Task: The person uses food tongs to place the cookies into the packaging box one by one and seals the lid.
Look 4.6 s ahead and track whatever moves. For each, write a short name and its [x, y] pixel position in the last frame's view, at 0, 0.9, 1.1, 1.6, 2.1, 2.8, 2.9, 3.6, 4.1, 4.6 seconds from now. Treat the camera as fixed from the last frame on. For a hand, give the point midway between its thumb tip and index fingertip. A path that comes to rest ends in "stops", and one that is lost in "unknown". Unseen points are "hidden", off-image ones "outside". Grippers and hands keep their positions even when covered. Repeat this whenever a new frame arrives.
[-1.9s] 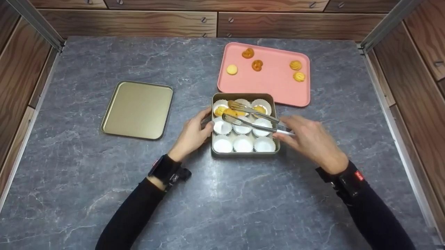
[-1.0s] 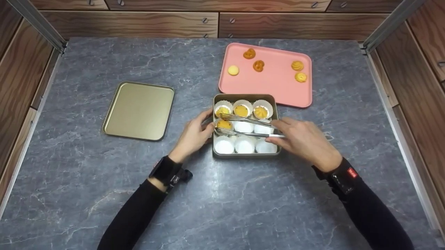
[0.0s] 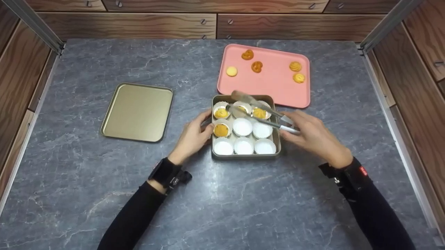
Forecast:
metal food tongs: [267, 116] [316, 89] [317, 91] [314, 93] [311, 94] [308, 95] [309, 95] [302, 96] [293, 105] [286, 120]
yellow swirl cookie: [299, 78] [299, 78] [299, 78] [299, 78] [299, 78] [293, 77] [293, 77] [280, 75] [261, 85] [250, 106]
right hand: [285, 127] [328, 112] [331, 114] [327, 115] [324, 116] [323, 117] [323, 117] [317, 118] [309, 120] [303, 131]

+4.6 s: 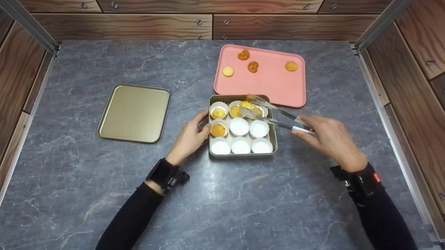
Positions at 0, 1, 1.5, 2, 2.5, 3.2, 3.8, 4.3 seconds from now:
metal food tongs: [282, 119] [277, 130] [277, 130] [286, 107] [309, 86] [312, 83] [309, 79] [307, 78]
yellow swirl cookie: [246, 106] [239, 125] [239, 129] stops
right hand: [299, 129] [294, 138] [294, 139] [303, 121] [324, 108] [325, 105] [321, 103] [319, 101]

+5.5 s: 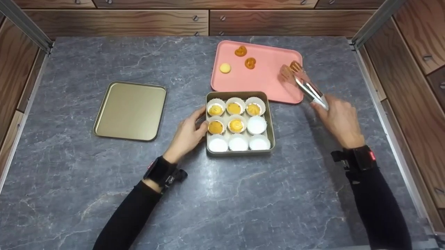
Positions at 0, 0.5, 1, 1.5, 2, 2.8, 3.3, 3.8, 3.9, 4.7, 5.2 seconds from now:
metal food tongs: [307, 88] [309, 101] [310, 112] [299, 128] [297, 132] [294, 111] [294, 89] [293, 78] [292, 78] [286, 75] [278, 69]
square metal tin with paper cups: [240, 123] [240, 123] [240, 123] [240, 123] [240, 123] [240, 123] [240, 123] [239, 122] [239, 122] [237, 118] [237, 114]
golden swirl cookie: [287, 72] [281, 83] [277, 96] [260, 119] [258, 129] [252, 123] stops
right hand: [322, 110] [323, 118] [326, 128] [318, 141] [312, 140] [312, 124] [311, 106] [307, 97] [306, 96] [301, 94] [293, 91]

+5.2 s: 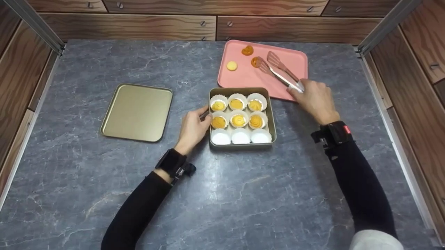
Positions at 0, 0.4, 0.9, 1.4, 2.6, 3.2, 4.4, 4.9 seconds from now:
metal food tongs: [283, 74] [277, 74] [267, 71] [265, 73] [279, 86] [273, 106] [260, 135] [256, 138]
brown pretzel-shaped cookie: [256, 62] [256, 62] [250, 58] [249, 63] [258, 72] [245, 91] [226, 128] [222, 133]
right hand: [298, 96] [291, 95] [282, 92] [281, 92] [294, 104] [293, 120] [278, 146] [275, 146]

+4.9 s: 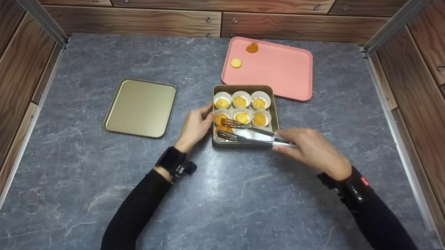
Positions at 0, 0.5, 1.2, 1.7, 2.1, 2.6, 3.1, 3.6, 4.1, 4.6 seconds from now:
metal food tongs: [259, 136] [257, 136] [262, 132] [268, 111] [273, 97] [273, 76] [269, 69] [264, 67] stops
right hand: [278, 145] [275, 143] [279, 140] [288, 124] [291, 112] [290, 95] [286, 87] [278, 83] [275, 83] [274, 84]

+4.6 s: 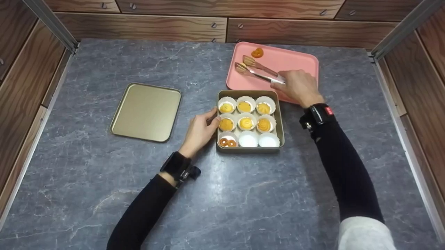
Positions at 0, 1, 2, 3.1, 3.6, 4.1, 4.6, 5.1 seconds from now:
metal food tongs: [266, 74] [279, 76] [286, 90] [288, 112] [287, 123] [286, 133] [286, 138] [286, 138]
pale yellow round cookie: [243, 66] [256, 65] [257, 75] [254, 97] [251, 113] [248, 127] [247, 134] [246, 136]
right hand: [279, 89] [295, 95] [302, 109] [306, 123] [307, 133] [307, 141] [307, 145] [305, 145]

